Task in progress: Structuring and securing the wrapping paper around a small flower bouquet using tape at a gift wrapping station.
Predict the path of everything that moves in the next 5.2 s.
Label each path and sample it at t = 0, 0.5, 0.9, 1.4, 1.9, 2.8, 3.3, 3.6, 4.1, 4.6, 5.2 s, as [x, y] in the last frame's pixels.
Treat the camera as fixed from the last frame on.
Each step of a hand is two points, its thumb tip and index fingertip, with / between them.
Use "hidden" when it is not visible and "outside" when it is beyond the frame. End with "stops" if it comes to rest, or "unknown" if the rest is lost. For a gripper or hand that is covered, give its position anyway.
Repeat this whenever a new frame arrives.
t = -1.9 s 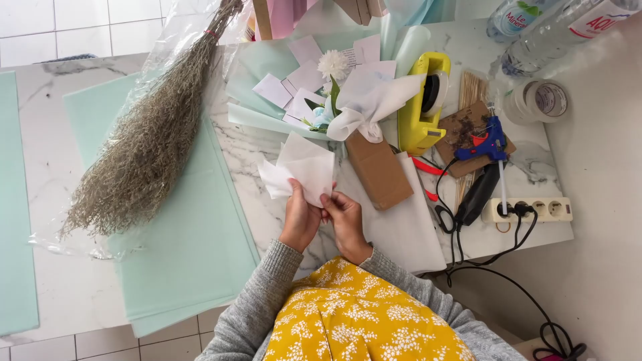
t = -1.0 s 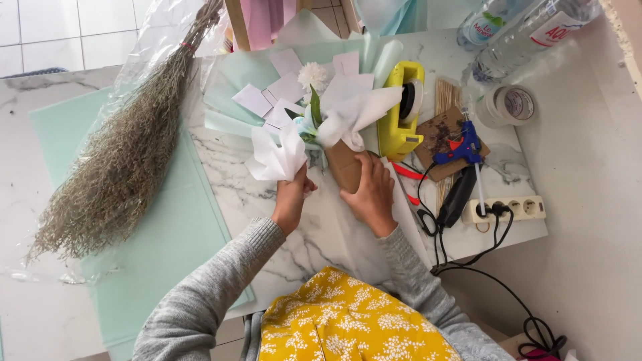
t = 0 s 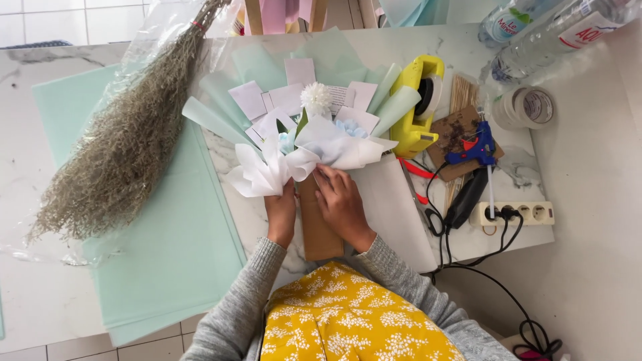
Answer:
folded white wrapping paper: [267, 170] [283, 166] [284, 166] [272, 170] [278, 175] [283, 180] [280, 182] [279, 184] [272, 191] [271, 187] [277, 186]
left hand: [289, 173]/[293, 171] [308, 172]/[295, 164] [306, 176]/[293, 166] [301, 177]/[295, 165] [313, 189]/[303, 174] [315, 182]/[294, 170] [313, 181]/[293, 172] [313, 183]/[292, 175] [304, 179]/[287, 178] [305, 178]/[302, 187] [305, 182]/[305, 192]
right hand: [320, 191]/[313, 170] [321, 194]/[316, 175] [323, 192]/[318, 179] [420, 162]/[431, 155] [419, 157]/[419, 149] [318, 204]/[310, 198] [319, 177]/[310, 183] [316, 179]/[311, 182] [316, 176]/[305, 176] [327, 185]/[331, 184] [310, 214]/[316, 184]

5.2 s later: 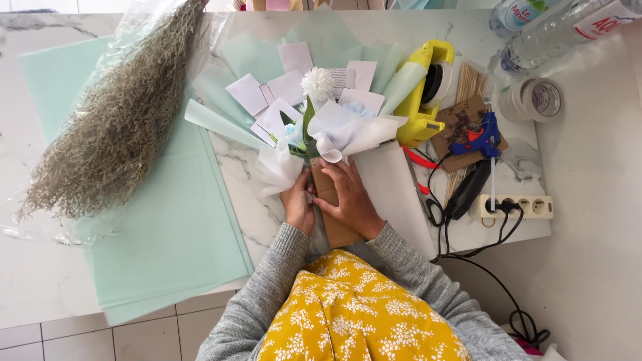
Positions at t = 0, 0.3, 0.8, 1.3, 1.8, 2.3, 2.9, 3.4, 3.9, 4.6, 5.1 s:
flower bouquet with mint wrapping and cardboard handle: [309, 122] [312, 122] [315, 123] [318, 120] [318, 120] [318, 120] [319, 119] [316, 118] [319, 120] stops
folded white wrapping paper: [279, 168] [279, 165] [274, 159] [286, 140] [293, 147] [299, 137] [300, 132] [298, 133] [298, 131] stops
left hand: [308, 166]/[307, 177] [307, 163]/[307, 176] [297, 165]/[304, 179] [318, 133]/[312, 143] [302, 179]/[291, 177] [304, 157]/[302, 157] [300, 161]/[298, 160] [304, 165]/[300, 167] [298, 162]/[302, 163] [306, 162]/[299, 169] [304, 159]/[299, 169]
right hand: [313, 198]/[320, 168] [313, 200]/[319, 169] [327, 184]/[327, 169] [309, 188]/[311, 175] [319, 169]/[320, 168] [316, 168]/[316, 164] [317, 163]/[317, 161] [317, 167]/[317, 166] [315, 165]/[314, 166] [323, 180]/[319, 171] [317, 187]/[321, 162]

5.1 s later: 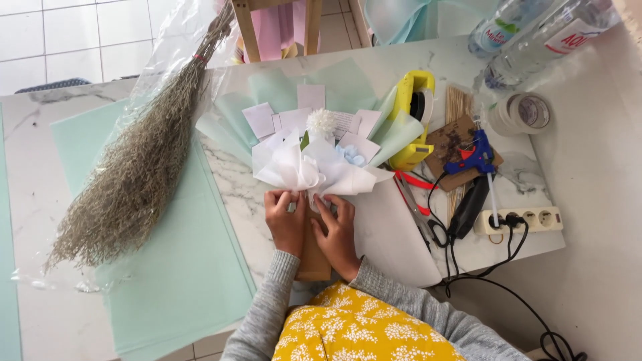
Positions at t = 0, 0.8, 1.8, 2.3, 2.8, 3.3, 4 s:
folded white wrapping paper: [290, 165] [280, 167] [274, 172] stops
strip of clear tape: hidden hidden hidden [414, 173] [414, 172] [417, 158] [420, 159]
right hand: [314, 220]/[314, 196] [309, 221]/[323, 191] [415, 178]/[423, 164] [423, 175]/[422, 173] [417, 176]/[418, 173] [412, 164]/[414, 162] [420, 161]/[421, 161]

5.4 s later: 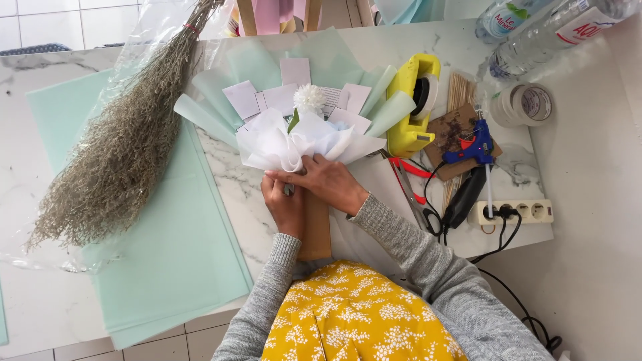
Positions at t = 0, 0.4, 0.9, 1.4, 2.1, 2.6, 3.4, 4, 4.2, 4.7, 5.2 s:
flower bouquet with mint wrapping and cardboard handle: [301, 135] [302, 134] [303, 135] [304, 135] [303, 135] [304, 134] [314, 132] [324, 132] stops
folded white wrapping paper: [273, 146] [274, 147] [274, 146] [279, 146] [282, 147] [284, 146] [310, 144] [332, 144] [336, 143] stops
strip of clear tape: [278, 175] [280, 176] [283, 175] [295, 177] [296, 179] [296, 176] hidden hidden hidden hidden hidden
left hand: [298, 177]/[290, 183] [299, 182]/[293, 181] [299, 181]/[289, 179] [295, 173]/[290, 177] [295, 170]/[289, 169] [290, 172]/[286, 170] [310, 177]/[303, 175] [315, 174]/[309, 174] [311, 172]/[308, 172] [317, 170]/[310, 173] [307, 168]/[305, 173]
right hand: [305, 175]/[275, 174] [305, 171]/[275, 172] [303, 172]/[275, 171] [309, 173]/[298, 158] [306, 197]/[301, 183] [299, 203]/[296, 178] [311, 218]/[316, 181] [315, 214]/[327, 176] [316, 212]/[330, 176] stops

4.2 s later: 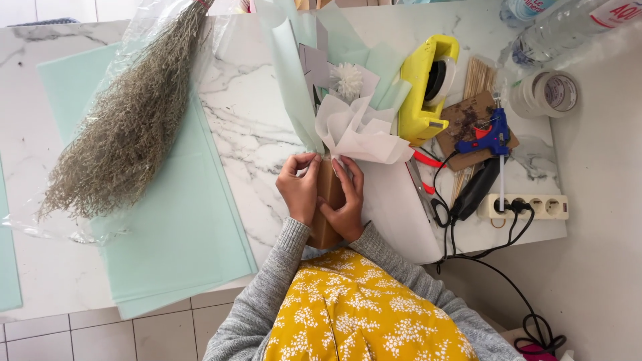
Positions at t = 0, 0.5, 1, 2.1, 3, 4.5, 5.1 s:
flower bouquet with mint wrapping and cardboard handle: [333, 116] [337, 115] [336, 115] [317, 111] [308, 117] [311, 118] [315, 120]
folded white wrapping paper: [343, 127] [347, 126] [346, 126] [299, 125] [285, 130] [286, 134] [291, 136]
left hand: [317, 156]/[314, 156] [323, 155]/[316, 158] [313, 152]/[311, 157] [319, 171]/[301, 156] [311, 164]/[302, 141] [308, 166]/[304, 159] [320, 175]/[316, 173]
right hand: [320, 197]/[336, 161] [323, 196]/[339, 160] [321, 195]/[338, 160] [315, 187]/[320, 164] [323, 172]/[340, 154] [328, 176]/[322, 159] [328, 179]/[333, 163]

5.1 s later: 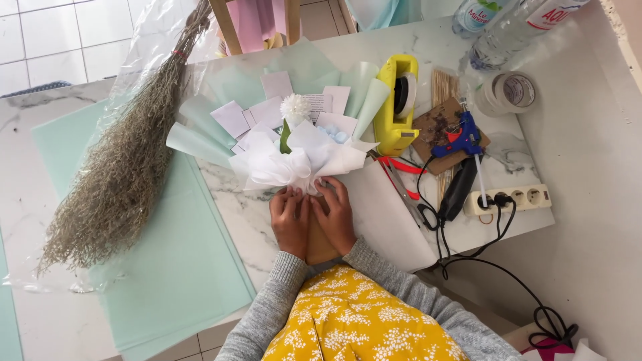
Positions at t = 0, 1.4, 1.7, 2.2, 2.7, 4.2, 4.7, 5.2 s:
folded white wrapping paper: [273, 163] [271, 167] [271, 167] [271, 167] [271, 167] [268, 169] [253, 175] [240, 187]
long strip of clear tape: hidden [402, 130] [402, 176] [405, 177] [397, 183] [306, 192] [295, 187] hidden
left hand: [305, 197]/[301, 195] [398, 174]/[397, 175] [398, 138]/[399, 147] [410, 139]/[399, 147] [398, 147]/[394, 148] [279, 191]/[251, 190] [308, 187]/[247, 198] [296, 194]/[272, 197]
right hand: [314, 199]/[316, 183] [405, 126]/[407, 126] [404, 213]/[408, 194] [415, 220]/[426, 197] [394, 224]/[398, 211] [329, 179]/[327, 182] [318, 177]/[320, 182] [307, 184]/[309, 183]

